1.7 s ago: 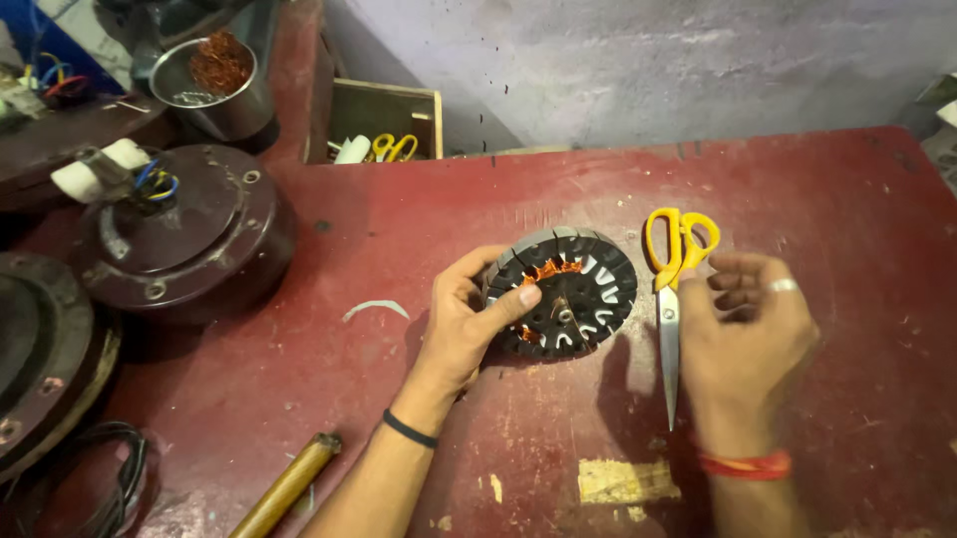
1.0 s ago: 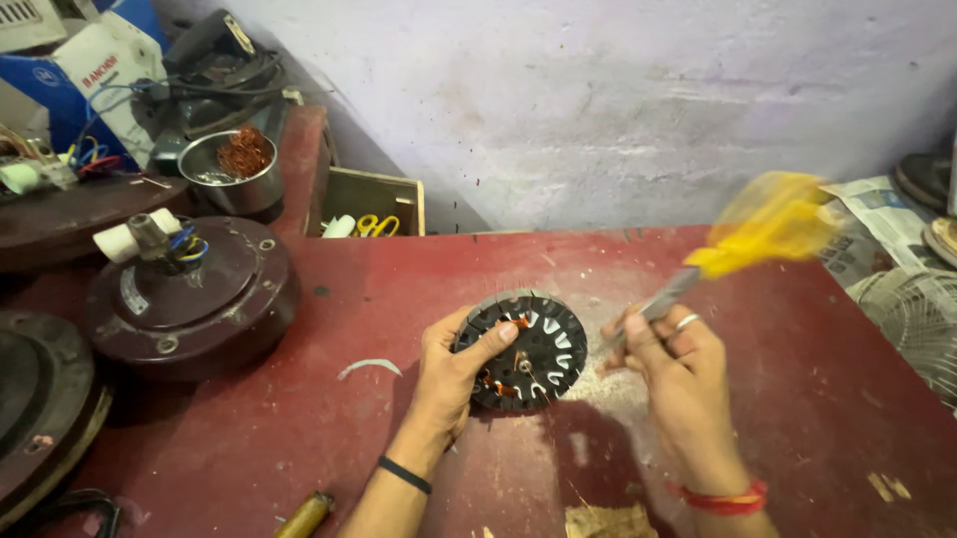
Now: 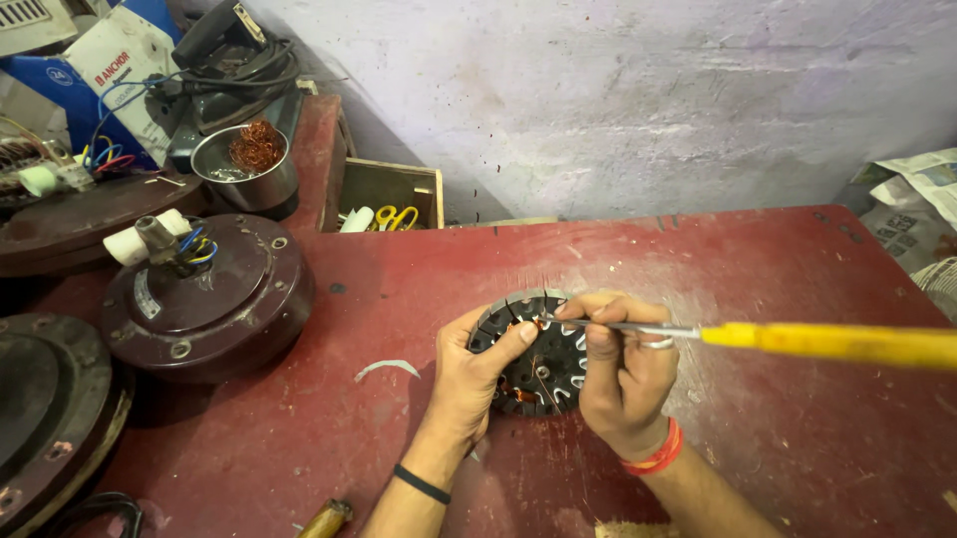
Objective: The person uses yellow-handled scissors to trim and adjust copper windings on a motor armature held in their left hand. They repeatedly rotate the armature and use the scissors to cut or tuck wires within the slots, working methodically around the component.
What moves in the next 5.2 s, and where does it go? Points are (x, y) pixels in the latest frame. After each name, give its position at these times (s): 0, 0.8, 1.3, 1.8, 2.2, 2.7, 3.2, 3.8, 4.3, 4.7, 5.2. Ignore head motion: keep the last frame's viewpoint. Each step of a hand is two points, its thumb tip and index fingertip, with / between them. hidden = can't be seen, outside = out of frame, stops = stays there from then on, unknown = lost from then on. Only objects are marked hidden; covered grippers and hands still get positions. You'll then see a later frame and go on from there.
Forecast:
large yellow-handled scissors: (718, 335) (706, 374) (683, 364) (666, 384) (648, 369) (703, 356) (710, 353) (698, 344) (666, 378) (678, 375) (700, 346)
right hand: (592, 324)/(602, 314) (586, 330)/(604, 321) (578, 328)/(585, 320) (571, 330)/(585, 322) (566, 323)/(572, 321) (587, 328)/(595, 322) (589, 324)/(596, 319) (579, 322)/(580, 320) (572, 327)/(578, 319) (575, 329)/(581, 318) (595, 314)/(598, 314)

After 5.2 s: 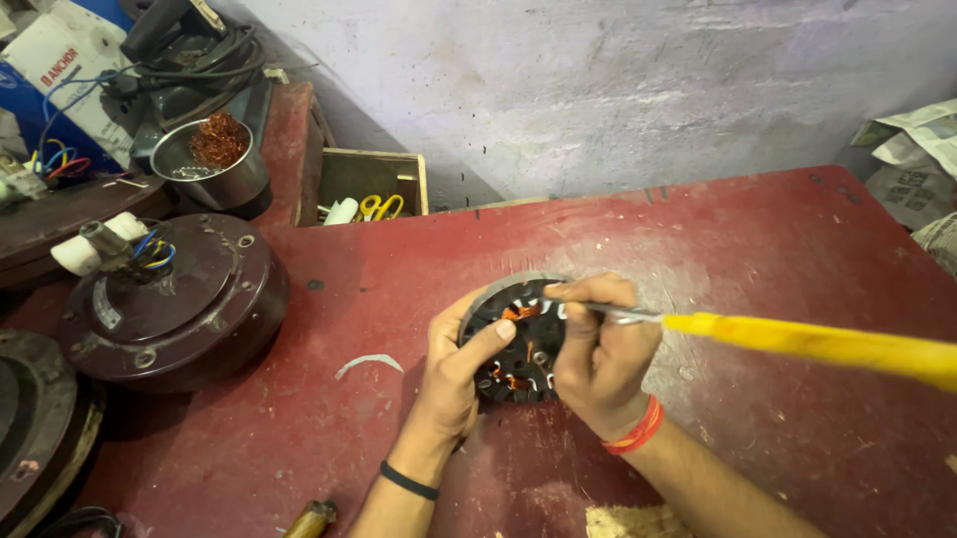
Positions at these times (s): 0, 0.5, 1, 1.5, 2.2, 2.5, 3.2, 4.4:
round black motor armature with copper windings: (523, 338) (538, 336) (536, 337) (562, 328) (550, 332) stops
large yellow-handled scissors: (685, 323) (768, 292) (690, 356) (756, 218) (719, 319) (711, 299) (705, 316) (726, 329)
left hand: (508, 325)/(521, 293) (527, 323)/(537, 291) (527, 321)/(540, 298) (551, 345)/(533, 301) (558, 345)/(540, 289) (553, 343)/(540, 281) (551, 345)/(536, 279) (546, 349)/(536, 284)
right hand: (572, 295)/(576, 294) (622, 287)/(621, 284) (575, 319)/(580, 310) (646, 243)/(632, 257) (595, 291)/(604, 282) (591, 280)/(593, 276) (589, 290)/(589, 285) (675, 255)/(652, 310)

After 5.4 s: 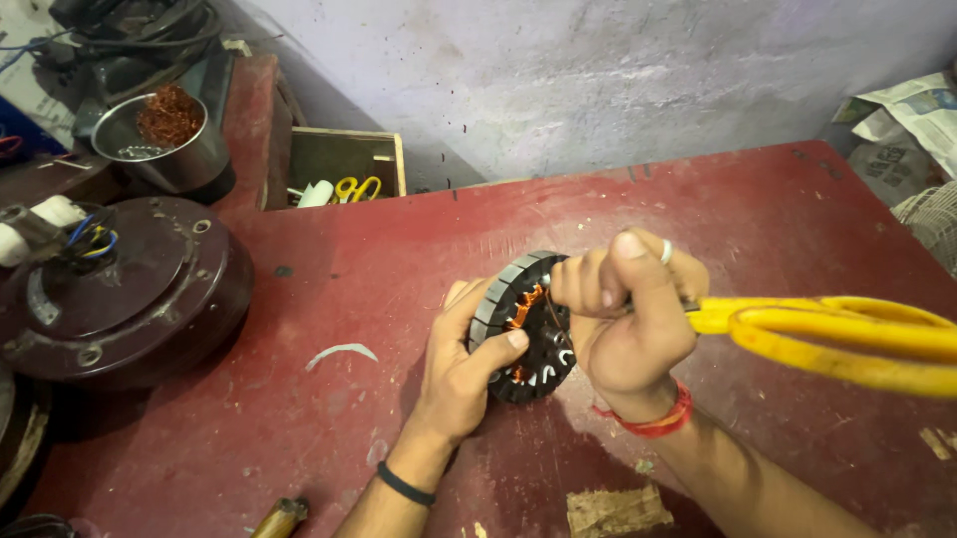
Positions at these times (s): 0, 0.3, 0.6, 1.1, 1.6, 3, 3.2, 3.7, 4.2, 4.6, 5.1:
large yellow-handled scissors: (709, 315) (811, 250) (753, 234) (746, 237) (711, 331) (688, 355) (705, 354) (667, 368) (697, 345) (753, 295) (743, 291)
left hand: (520, 341)/(524, 284) (516, 339)/(523, 296) (524, 335)/(521, 305) (521, 320)/(524, 295) (492, 323)/(510, 276) (511, 309)/(511, 295) (514, 309)/(513, 301) (513, 307)/(512, 307) (506, 310)/(511, 316) stops
right hand: (633, 240)/(629, 299) (694, 201)/(705, 274) (653, 198)/(667, 275) (646, 199)/(660, 266) (611, 268)/(627, 330) (585, 303)/(618, 349) (611, 297)/(615, 351) (567, 311)/(594, 351) (598, 297)/(624, 339) (662, 266)/(666, 323) (651, 267)/(664, 326)

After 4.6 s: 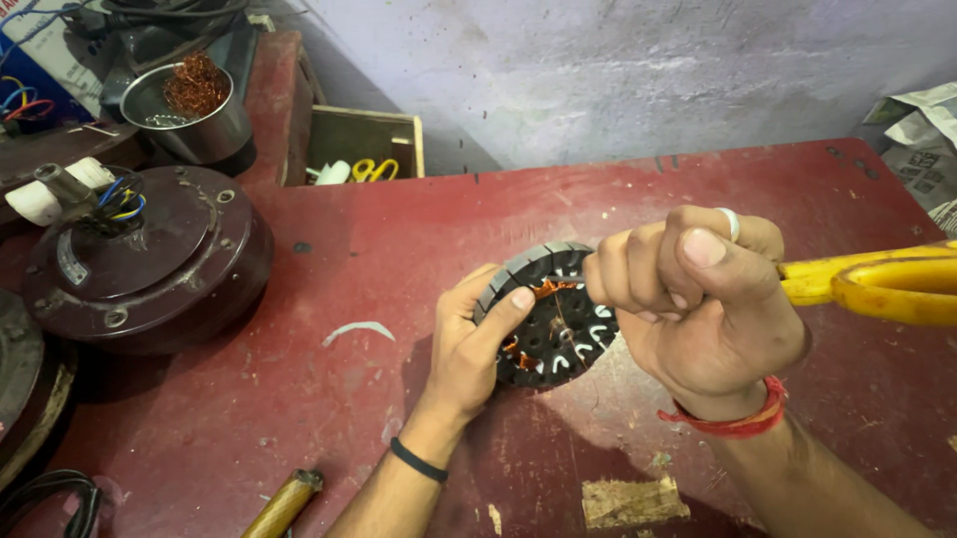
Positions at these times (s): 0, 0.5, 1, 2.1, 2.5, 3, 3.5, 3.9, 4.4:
round black motor armature with copper windings: (547, 315) (547, 316) (542, 318) (568, 302) (560, 305) stops
large yellow-handled scissors: (797, 281) (786, 277) (754, 276) (824, 238) (745, 332) (800, 293) (737, 329) (739, 310) (730, 343)
left hand: (525, 293)/(538, 295) (526, 292)/(535, 301) (521, 294)/(536, 297) (563, 320)/(556, 266) (560, 310)/(552, 268) (561, 311)/(552, 270) (558, 314)/(556, 277) (558, 315)/(558, 280) (556, 310)/(553, 274)
right hand: (702, 248)/(701, 309) (690, 250)/(698, 312) (630, 263)/(683, 299) (750, 190)/(735, 277) (631, 283)/(671, 337) (703, 263)/(723, 315) (641, 271)/(663, 326) (646, 251)/(660, 316) (646, 276)/(651, 334)

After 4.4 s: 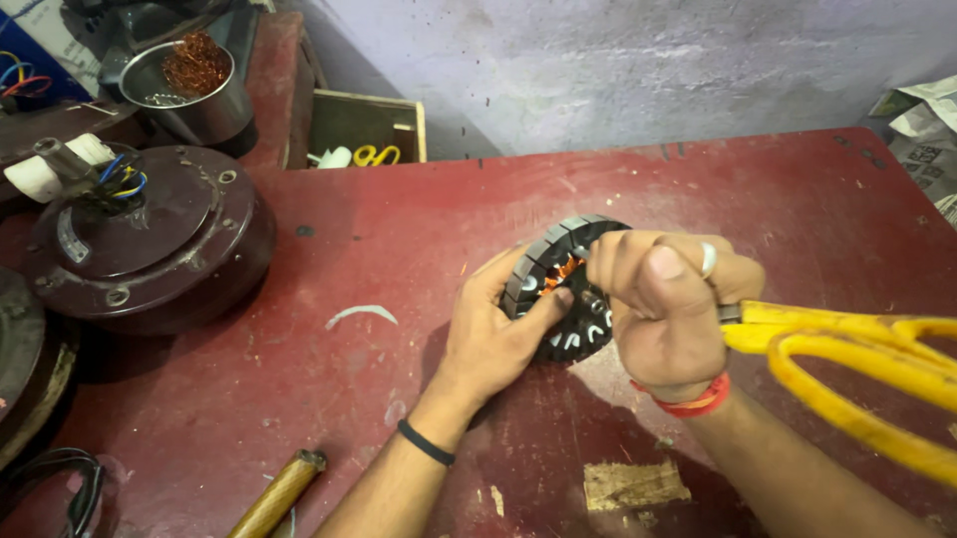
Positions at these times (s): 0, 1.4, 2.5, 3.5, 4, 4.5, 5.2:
large yellow-handled scissors: (746, 326) (807, 269) (809, 294) (764, 313) (762, 305) (864, 256) (799, 275)
left hand: (565, 295)/(562, 259) (573, 287)/(563, 251) (553, 279)/(555, 251) (552, 278)/(550, 270) (587, 302)/(568, 253) (568, 285)/(552, 263) (571, 289)/(554, 243)
right hand: (662, 258)/(664, 317) (699, 204)/(704, 284) (708, 239)/(716, 314) (665, 257)/(674, 321) (657, 247)/(672, 304) (777, 186)/(755, 271) (691, 213)/(709, 285)

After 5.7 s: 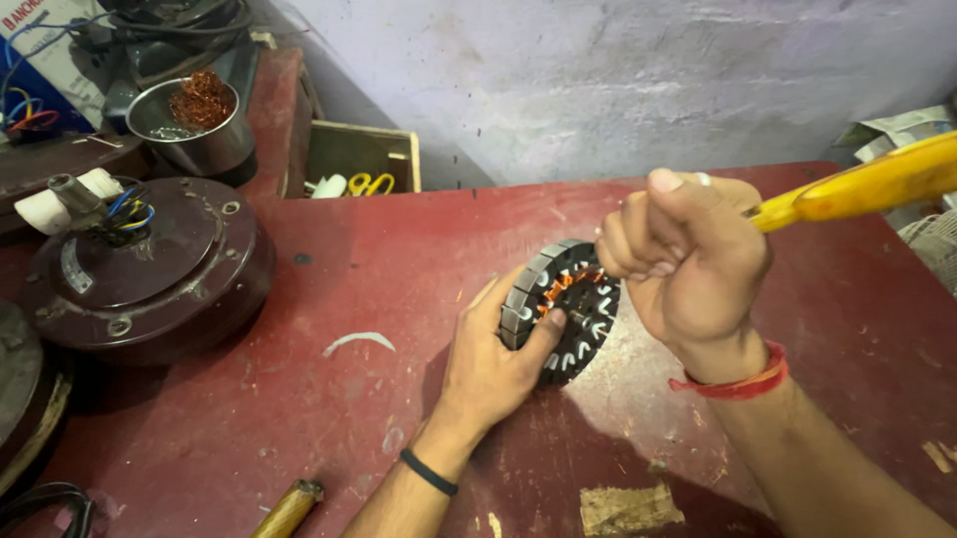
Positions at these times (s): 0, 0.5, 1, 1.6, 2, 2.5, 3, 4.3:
large yellow-handled scissors: (769, 215) (763, 267) (752, 291) (713, 336) (692, 353) (708, 373) (785, 276) (755, 325)
left hand: (560, 313)/(546, 266) (556, 315)/(548, 279) (556, 316)/(546, 284) (556, 314)/(549, 281) (558, 317)/(548, 304) (552, 315)/(541, 262) (553, 318)/(546, 274) (542, 318)/(539, 274)
right hand: (670, 176)/(693, 247) (667, 221)/(685, 290) (664, 251)/(684, 315) (642, 269)/(649, 323) (623, 287)/(628, 335) (640, 292)/(636, 353) (705, 222)/(707, 304) (670, 267)/(677, 334)

